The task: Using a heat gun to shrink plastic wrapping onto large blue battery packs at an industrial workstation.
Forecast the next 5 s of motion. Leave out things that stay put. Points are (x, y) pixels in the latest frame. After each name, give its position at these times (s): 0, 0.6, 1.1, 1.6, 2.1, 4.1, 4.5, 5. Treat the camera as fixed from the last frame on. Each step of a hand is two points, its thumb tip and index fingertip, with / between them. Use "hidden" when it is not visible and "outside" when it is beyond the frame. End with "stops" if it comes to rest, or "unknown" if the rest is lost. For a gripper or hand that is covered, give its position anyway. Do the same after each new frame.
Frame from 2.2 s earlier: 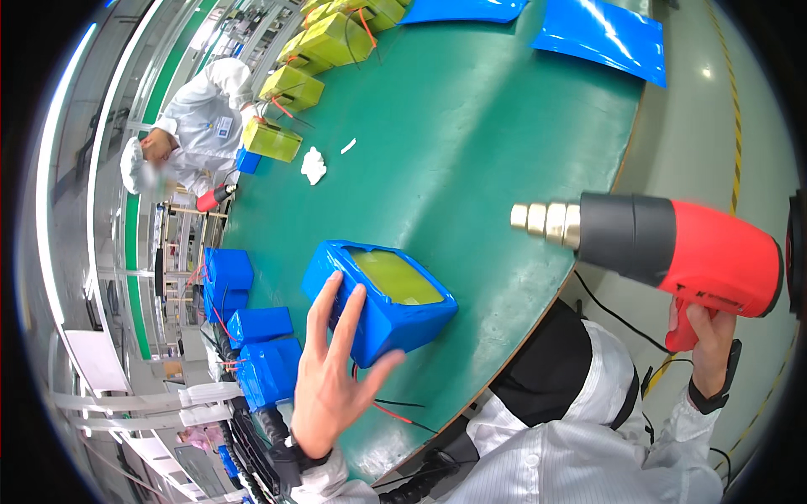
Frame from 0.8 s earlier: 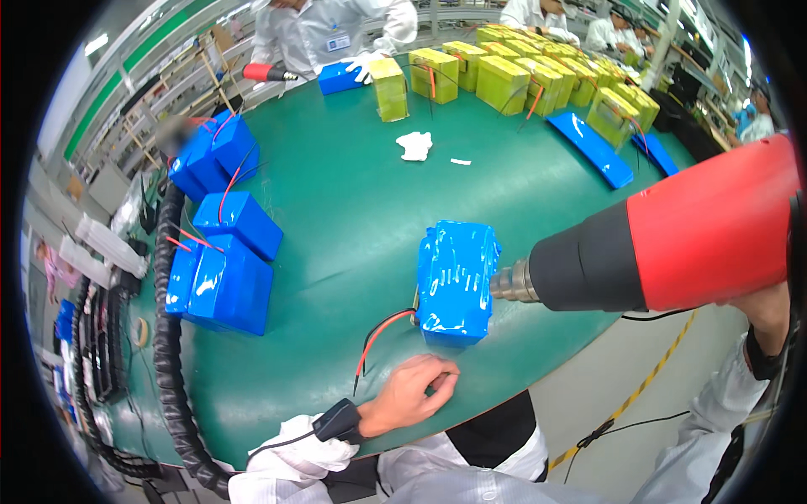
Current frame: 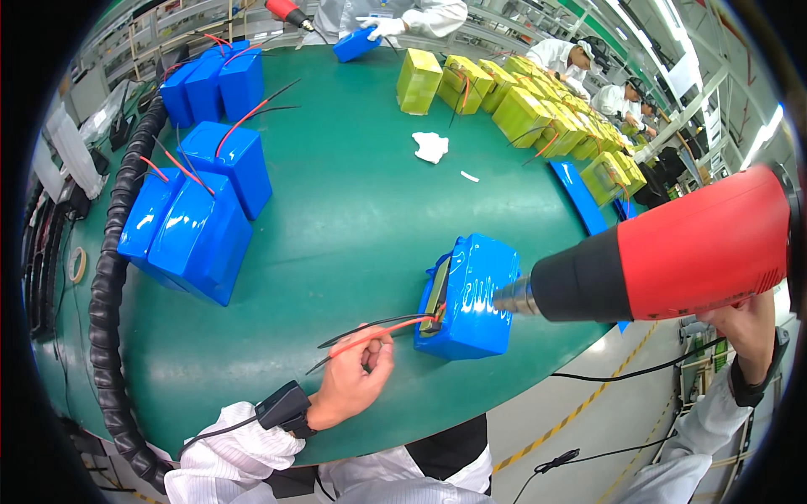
red and black heat gun: (662, 258) (666, 248) (672, 263) (673, 270) (673, 267) (654, 204) (674, 219) (681, 256)
blue-wrapped battery pack with wires: (469, 297) (469, 297) (469, 297) (469, 297) (469, 297) (469, 297) (470, 294) (451, 287)
left hand: (386, 349)/(387, 348) (383, 347)/(383, 335) (381, 347)/(380, 334) (380, 347)/(378, 332) (379, 346)/(377, 330) (394, 359)/(392, 343) (461, 365)/(438, 343) (418, 344)/(398, 316)
right hand: (695, 320)/(707, 275) (692, 304)/(705, 248) (696, 314)/(711, 254) (696, 324)/(712, 263) (697, 324)/(711, 264) (677, 251)/(688, 206) (681, 271)/(691, 228) (686, 305)/(696, 264)

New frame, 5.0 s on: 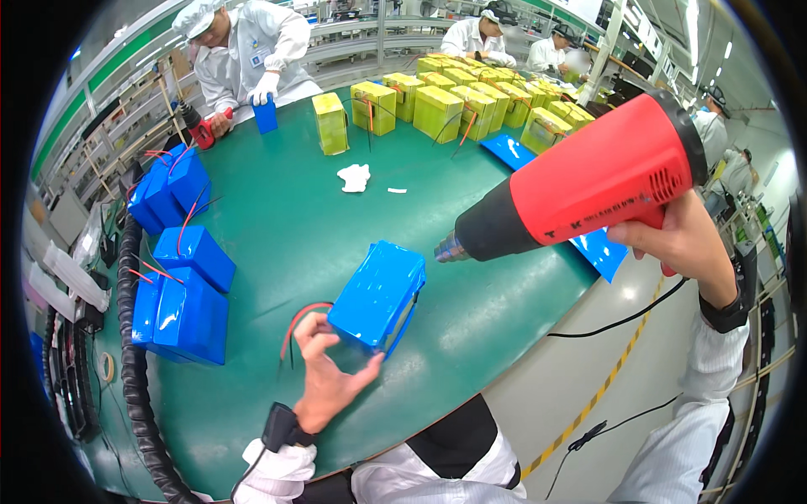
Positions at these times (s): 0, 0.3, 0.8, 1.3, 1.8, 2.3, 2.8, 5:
red and black heat gun: (584, 183) (580, 216) (561, 228) (562, 238) (537, 130) (563, 148) (515, 180) (411, 151)
blue-wrapped battery pack with wires: (378, 299) (362, 287) (354, 274) (354, 274) (357, 272) (349, 276) (348, 320) (348, 320)
left hand: (377, 356)/(333, 336) (334, 331)/(294, 256) (312, 300)/(285, 271) (338, 316)/(328, 303) (393, 308)/(297, 277) (381, 308)/(292, 266) (320, 359)/(275, 258) (241, 288)/(248, 264)
right hand: (613, 234)/(612, 182) (607, 266)/(610, 210) (591, 280)/(599, 226) (582, 297)/(590, 249) (572, 192)/(573, 121) (605, 185)/(608, 140) (575, 251)/(559, 157) (461, 219)/(448, 119)

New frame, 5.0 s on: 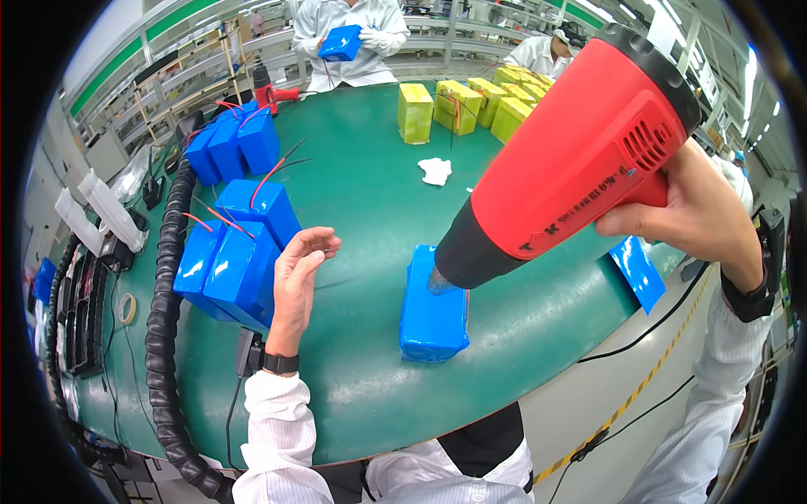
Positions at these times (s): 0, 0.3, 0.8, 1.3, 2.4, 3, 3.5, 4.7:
red and black heat gun: (567, 164) (557, 140) (567, 169) (573, 205) (575, 169) (637, 240) (615, 370) (542, 389)
blue-wrapped battery pack with wires: (435, 306) (435, 306) (435, 306) (435, 306) (435, 306) (435, 306) (422, 302) (364, 334)
right hand: (601, 228)/(596, 146) (590, 214)/(583, 128) (602, 241)/(594, 151) (608, 285)/(607, 192) (609, 252)/(611, 161) (663, 304)/(673, 232) (616, 403)/(634, 368) (550, 425)/(555, 407)

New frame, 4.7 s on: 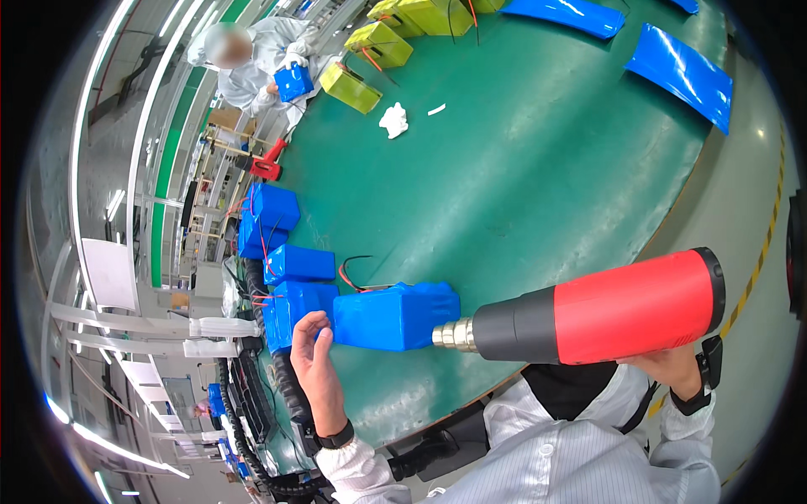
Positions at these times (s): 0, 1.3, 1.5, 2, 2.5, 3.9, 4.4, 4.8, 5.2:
red and black heat gun: (595, 315) (589, 303) (586, 308) (589, 317) (594, 299) (587, 336) (584, 335) (577, 334) (599, 324)
blue-wrapped battery pack with wires: (393, 316) (393, 316) (393, 316) (393, 316) (393, 316) (388, 331) (389, 332) (381, 341) (387, 343)
left hand: (329, 331)/(321, 314) (363, 334)/(360, 316) (363, 334)/(361, 319) (361, 336)/(357, 321) (382, 338)/(372, 312) (371, 386)/(379, 339) (389, 372)/(391, 340) (367, 385)/(363, 361) (370, 346)/(344, 298)
right hand: (614, 364)/(615, 339) (600, 361)/(609, 327) (596, 367)/(608, 323) (603, 370)/(613, 325) (602, 357)/(610, 322) (597, 387)/(606, 344) (595, 382)/(606, 339) (590, 382)/(599, 343) (616, 371)/(625, 339)

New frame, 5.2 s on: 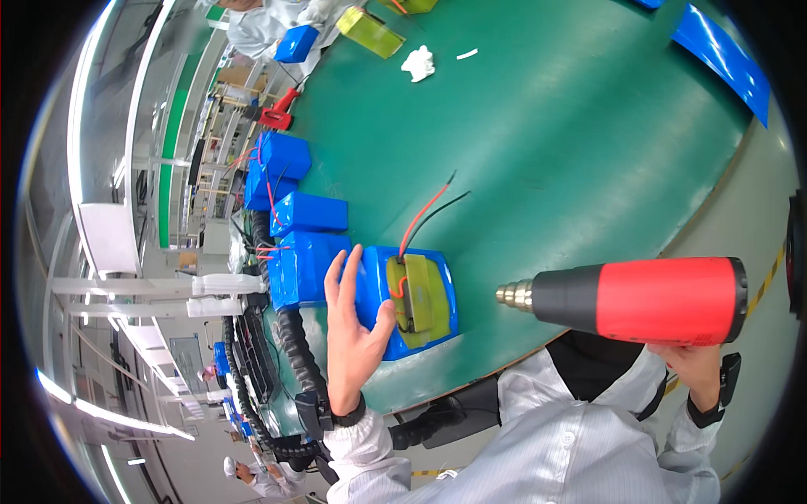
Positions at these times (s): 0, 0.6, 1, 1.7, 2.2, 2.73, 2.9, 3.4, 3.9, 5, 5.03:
red and black heat gun: (633, 300) (643, 288) (637, 289) (632, 301) (616, 341) (616, 341) (615, 334) (616, 333) (612, 369) (611, 292) (609, 290)
blue-wrapped battery pack with wires: (403, 301) (383, 306) (376, 311) (403, 317) stops
left hand: (387, 304)/(361, 248) (344, 303)/(326, 267) (332, 308)/(335, 284) (355, 290)/(358, 283) (353, 286)/(354, 283) (353, 284)/(358, 281) (352, 286)/(357, 282) (356, 284)/(363, 275) (359, 284)/(364, 280) stops
right hand: (646, 353)/(657, 319) (657, 344)/(667, 318) (652, 344)/(663, 313) (652, 351)/(662, 319) (652, 370)/(652, 337) (650, 373)/(658, 335) (649, 370)/(657, 334) (655, 365)/(664, 329) (654, 365)/(664, 331) (638, 355)/(644, 325) (638, 353)/(644, 323)

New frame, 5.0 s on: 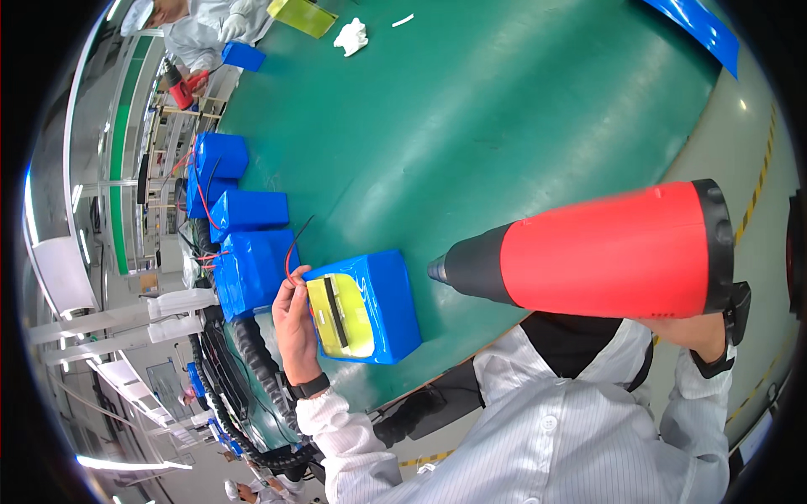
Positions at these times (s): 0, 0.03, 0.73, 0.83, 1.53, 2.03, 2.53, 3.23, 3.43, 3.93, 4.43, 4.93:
red and black heat gun: (586, 256) (583, 254) (584, 264) (582, 263) (583, 257) (580, 260) (585, 259) (618, 211) (655, 227) (637, 255) (631, 260) (633, 264)
blue-wrapped battery pack with wires: (362, 307) (362, 306) (361, 308) (359, 308) (363, 307) (361, 307) (359, 305) (373, 296) (390, 278) (408, 269) (400, 270) (399, 271)
left hand: (301, 283)/(305, 278) (300, 284)/(304, 279) (299, 285)/(304, 278) (299, 287)/(303, 283) (301, 284)/(307, 278) (301, 284)/(306, 279) (300, 282)/(303, 283) (314, 248)/(314, 245) (348, 213)/(347, 214) (367, 200)/(368, 206) (350, 201)/(352, 204) (349, 205)/(354, 207)
right hand: (626, 322)/(629, 289) (626, 319)/(629, 286) (625, 321)/(630, 278) (624, 321)/(629, 279) (613, 314)/(616, 266) (615, 309)/(618, 269) (606, 328)/(611, 282) (648, 279)/(652, 240) (687, 285)/(694, 245) (661, 315)/(669, 277) (666, 312)/(665, 286) (686, 272)/(672, 265)

